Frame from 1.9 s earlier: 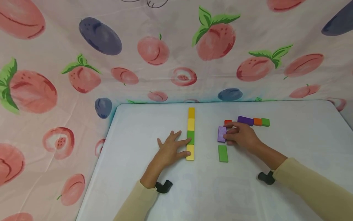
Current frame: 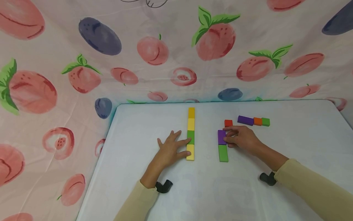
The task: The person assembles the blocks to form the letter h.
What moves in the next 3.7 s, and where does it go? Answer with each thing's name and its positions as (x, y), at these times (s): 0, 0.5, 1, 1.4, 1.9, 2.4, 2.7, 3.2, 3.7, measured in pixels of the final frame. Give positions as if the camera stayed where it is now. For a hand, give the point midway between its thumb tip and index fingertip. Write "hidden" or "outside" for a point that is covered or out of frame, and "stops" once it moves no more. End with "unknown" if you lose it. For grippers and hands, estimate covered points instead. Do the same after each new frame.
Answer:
right hand: (224, 135) (224, 135) (224, 135) (224, 136) (224, 136) (224, 135) (227, 130) (235, 119) (246, 114)

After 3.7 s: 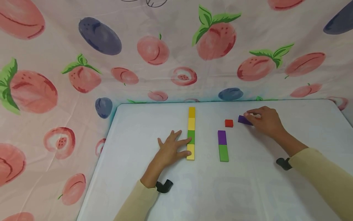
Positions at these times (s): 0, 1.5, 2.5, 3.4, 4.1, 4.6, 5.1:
purple rectangular block: (245, 120) (244, 120) (231, 118) (212, 118) (205, 118) stops
right hand: (246, 114) (247, 120) (233, 117) (213, 117) (205, 116) stops

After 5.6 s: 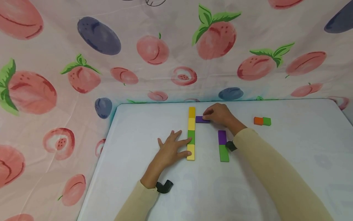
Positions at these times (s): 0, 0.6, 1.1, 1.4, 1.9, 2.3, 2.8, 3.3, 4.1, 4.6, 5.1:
right hand: (204, 116) (207, 118) (207, 118) (207, 119) (207, 118) (207, 118) (207, 116) (215, 111) (227, 119) (229, 121) (229, 122)

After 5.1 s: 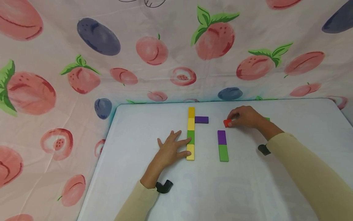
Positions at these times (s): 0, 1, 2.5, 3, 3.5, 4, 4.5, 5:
small red square block: (228, 123) (223, 121) (213, 121) stops
right hand: (229, 122) (223, 119) (214, 118) (213, 119) (213, 119) (213, 119) (213, 118) (218, 115)

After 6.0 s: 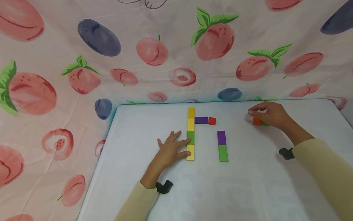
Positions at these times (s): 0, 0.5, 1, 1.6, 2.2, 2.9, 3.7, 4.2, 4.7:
small orange square block: (257, 122) (257, 122) (257, 121) (257, 121) (257, 121) (254, 121) (241, 119) (233, 120) (226, 122)
right hand: (249, 112) (257, 115) (259, 118) (258, 120) (258, 120) (254, 119) (241, 117) (233, 118) (228, 120)

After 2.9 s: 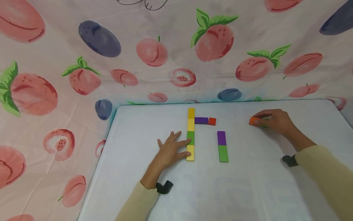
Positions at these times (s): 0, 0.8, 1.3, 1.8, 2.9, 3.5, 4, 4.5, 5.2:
small orange square block: (254, 122) (240, 119) (232, 121) (226, 122) (219, 123) stops
right hand: (254, 119) (241, 118) (232, 119) (227, 120) (221, 121) stops

